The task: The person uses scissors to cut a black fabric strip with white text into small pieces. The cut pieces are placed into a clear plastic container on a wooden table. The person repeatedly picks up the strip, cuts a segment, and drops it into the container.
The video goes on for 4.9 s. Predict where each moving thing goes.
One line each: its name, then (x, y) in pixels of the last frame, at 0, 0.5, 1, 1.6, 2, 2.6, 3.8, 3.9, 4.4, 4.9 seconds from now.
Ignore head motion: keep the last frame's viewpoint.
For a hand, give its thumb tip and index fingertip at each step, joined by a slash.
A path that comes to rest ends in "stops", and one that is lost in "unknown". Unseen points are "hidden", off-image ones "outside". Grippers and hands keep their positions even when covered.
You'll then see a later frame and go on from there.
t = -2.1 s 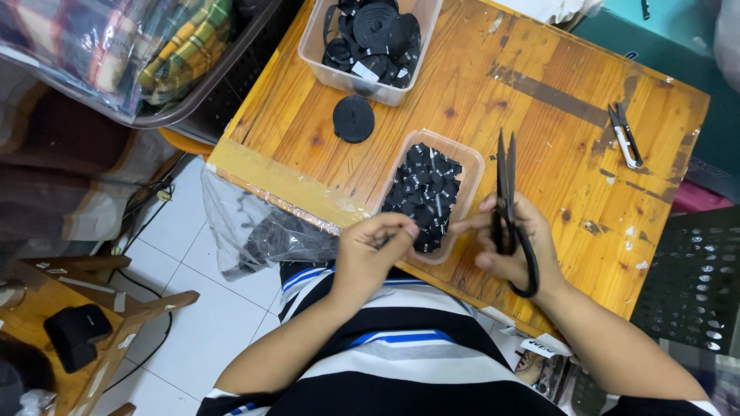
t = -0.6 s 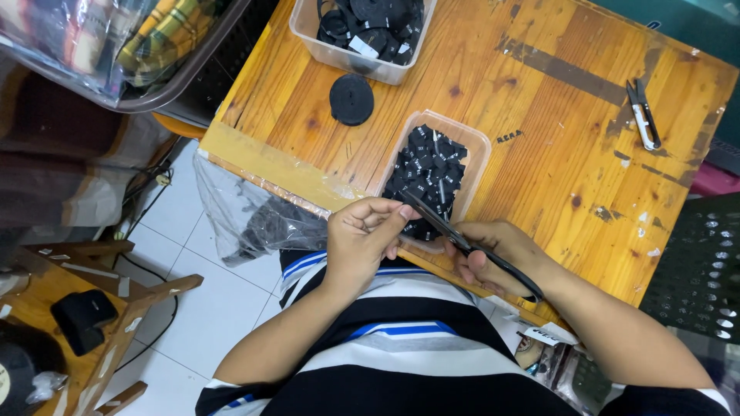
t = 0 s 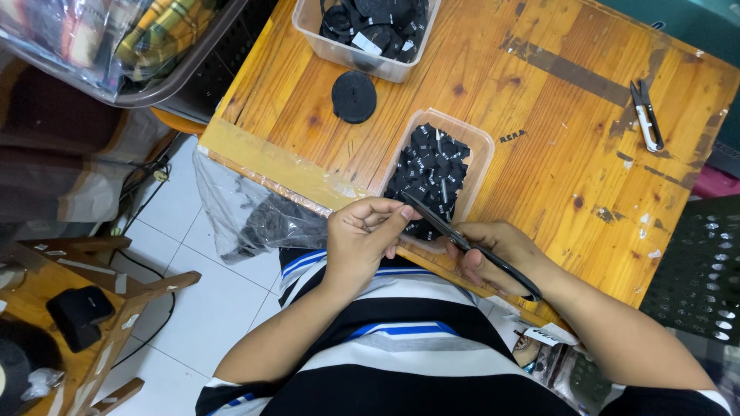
large black scissors: (465, 245) (464, 244) (463, 244) (462, 243) (461, 244) (462, 243) (518, 197) (523, 194) (497, 224) (472, 246)
black fabric strip with white text: (391, 215) (391, 215) (391, 215) (391, 214) (392, 214) (392, 212) (449, 233) (453, 229) (385, 226) (393, 204)
left hand: (409, 209)/(410, 204) (408, 209)/(409, 204) (407, 210)/(408, 205) (407, 210)/(408, 205) (408, 209)/(408, 205) (407, 207)/(406, 203) (441, 247)/(445, 238) (439, 246)/(444, 235) (417, 216)/(417, 209) (401, 205)/(403, 205)
right hand: (464, 254)/(450, 262) (462, 252)/(450, 261) (460, 258)/(449, 264) (459, 258)/(452, 265) (455, 259)/(451, 264) (453, 256)/(448, 262) (468, 228)/(491, 192) (475, 222)/(497, 189) (469, 266)/(468, 216) (455, 270)/(446, 256)

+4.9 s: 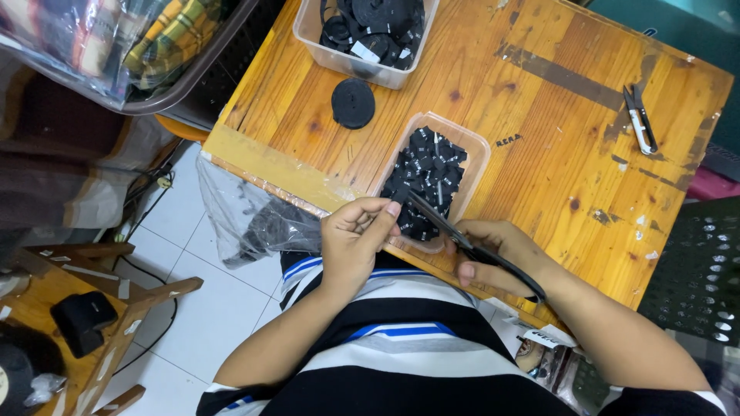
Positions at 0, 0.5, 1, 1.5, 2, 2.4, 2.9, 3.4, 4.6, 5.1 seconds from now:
black fabric strip with white text: (391, 206) (388, 221) stops
right hand: (451, 269)/(443, 257) (447, 250)/(440, 257) (445, 247)/(439, 259) (443, 248)/(443, 263) (441, 246)/(443, 264) (442, 247)/(443, 264) (439, 247)/(441, 263) stops

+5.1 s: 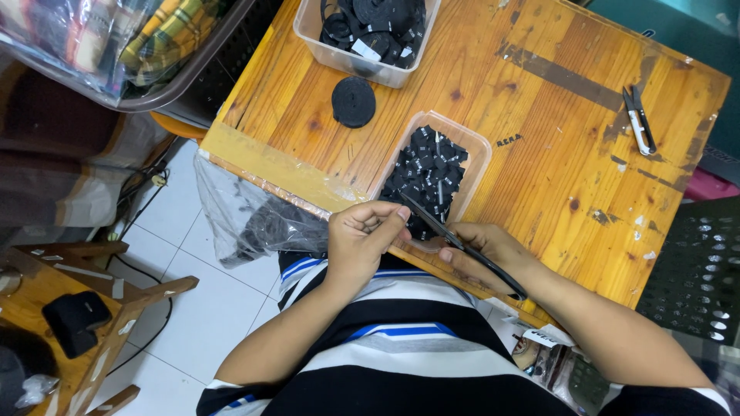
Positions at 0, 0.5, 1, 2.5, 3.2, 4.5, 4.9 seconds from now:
large black scissors: (460, 244) (476, 234) (550, 144) (533, 201) (525, 240) (537, 179) (530, 167)
black fabric strip with white text: (387, 217) (384, 221) (374, 215) (381, 253) (468, 255) (419, 257) (418, 255)
shallow clear container of cut labels: (434, 180) (434, 180) (434, 180) (452, 244) (469, 248) (459, 229) (460, 221)
left hand: (407, 212)/(411, 210) (408, 211)/(411, 209) (390, 205)/(391, 195) (406, 250)/(411, 241) (471, 268)/(480, 264) (445, 256)/(447, 249) (441, 253)/(442, 243)
right hand: (437, 249)/(442, 260) (453, 235)/(456, 238) (535, 155)/(553, 133) (489, 213)/(507, 188) (482, 258)/(498, 230) (513, 197)/(539, 173) (502, 184)/(521, 165)

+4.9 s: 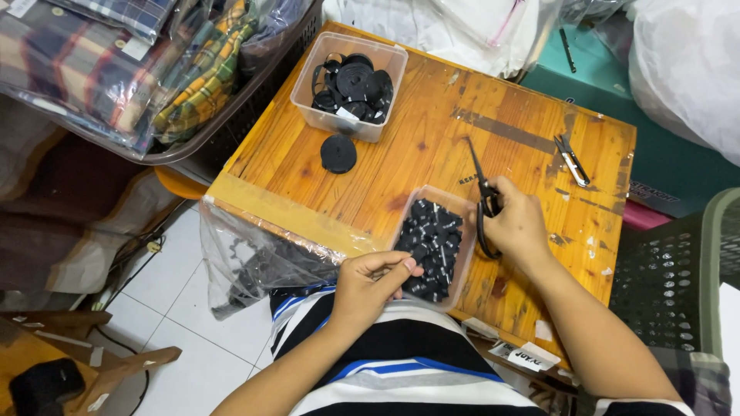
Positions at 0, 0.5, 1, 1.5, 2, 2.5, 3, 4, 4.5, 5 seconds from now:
large black scissors: (484, 196) (480, 198) (466, 254) (449, 264) (444, 262) (440, 267) (439, 266) (437, 265) (437, 265) (441, 250)
black fabric strip with white text: (393, 268) (371, 259) (367, 235) (367, 231) (376, 238) stops
shallow clear container of cut labels: (432, 247) (405, 216) stops
left hand: (413, 264)/(414, 257) (394, 250)/(398, 240) (367, 237)/(373, 227) (361, 237)/(367, 227) (374, 241)/(378, 233) (373, 244)/(379, 239) (373, 246)/(377, 238) (373, 248)/(378, 242) (372, 246)/(378, 242) (376, 243)/(384, 238)
right hand: (464, 212)/(477, 195) (464, 216)/(478, 180) (446, 270)/(432, 232) (463, 302)/(428, 271) (453, 284)/(428, 272) (436, 280)/(425, 277) (430, 277)/(427, 280) (424, 278)/(426, 284) (423, 279)/(426, 284) (435, 259)/(425, 266)

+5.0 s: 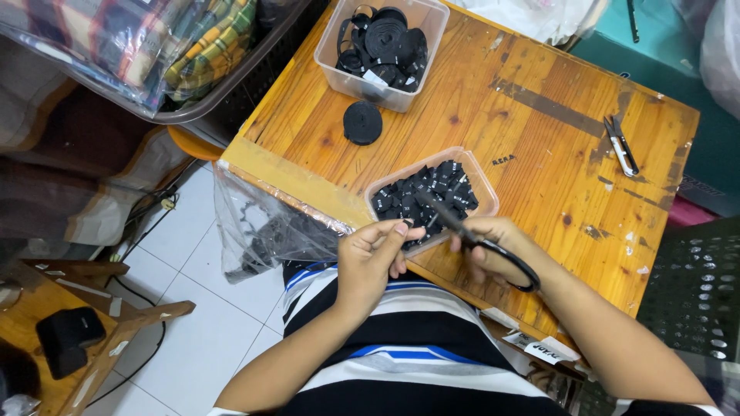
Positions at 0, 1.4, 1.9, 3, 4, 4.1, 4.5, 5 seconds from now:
large black scissors: (473, 237) (502, 217) (508, 214) (467, 266) (461, 265) stops
black fabric strip with white text: (406, 224) (439, 239) (444, 248) (398, 229) stops
left hand: (402, 225)/(411, 219) (437, 252)/(442, 248) (447, 257)/(451, 252) (404, 233)/(404, 227) stops
right hand: (467, 247)/(452, 251) (464, 243)/(479, 217) (462, 239)/(483, 211) (463, 312)/(434, 272) (451, 292)/(440, 273) (450, 288)/(441, 271) (438, 282)/(438, 269) (440, 282)/(439, 273)

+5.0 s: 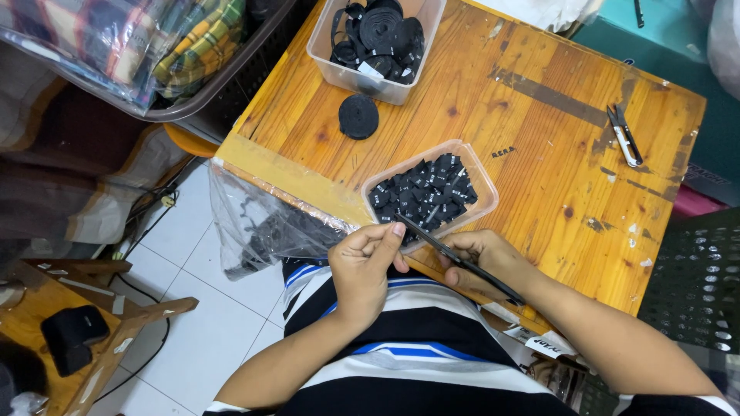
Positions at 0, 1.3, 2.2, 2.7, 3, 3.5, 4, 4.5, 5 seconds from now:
large black scissors: (458, 260) (460, 248) (486, 232) (485, 238) (504, 214) (494, 246) (502, 245) (495, 254) (485, 255)
black fabric strip with white text: (398, 223) (395, 225) (400, 229) (440, 252) (440, 251) (406, 225) (400, 216) (402, 222) (407, 229)
shallow clear container of cut labels: (429, 194) (429, 194) (434, 221) (429, 209) stops
left hand: (400, 225)/(403, 221) (400, 226)/(403, 222) (405, 229)/(414, 231) (445, 250)/(450, 260) (442, 258)/(441, 249) (405, 232)/(411, 226) (395, 225)/(406, 219) (396, 234)/(410, 228) (408, 234)/(414, 231)
right hand: (438, 278)/(438, 268) (444, 278)/(440, 256) (466, 243)/(456, 234) (441, 261)/(453, 229) (461, 245)/(477, 212) (461, 271)/(470, 203) (495, 273)/(463, 246) (489, 271)/(480, 272) (480, 267)/(465, 271)

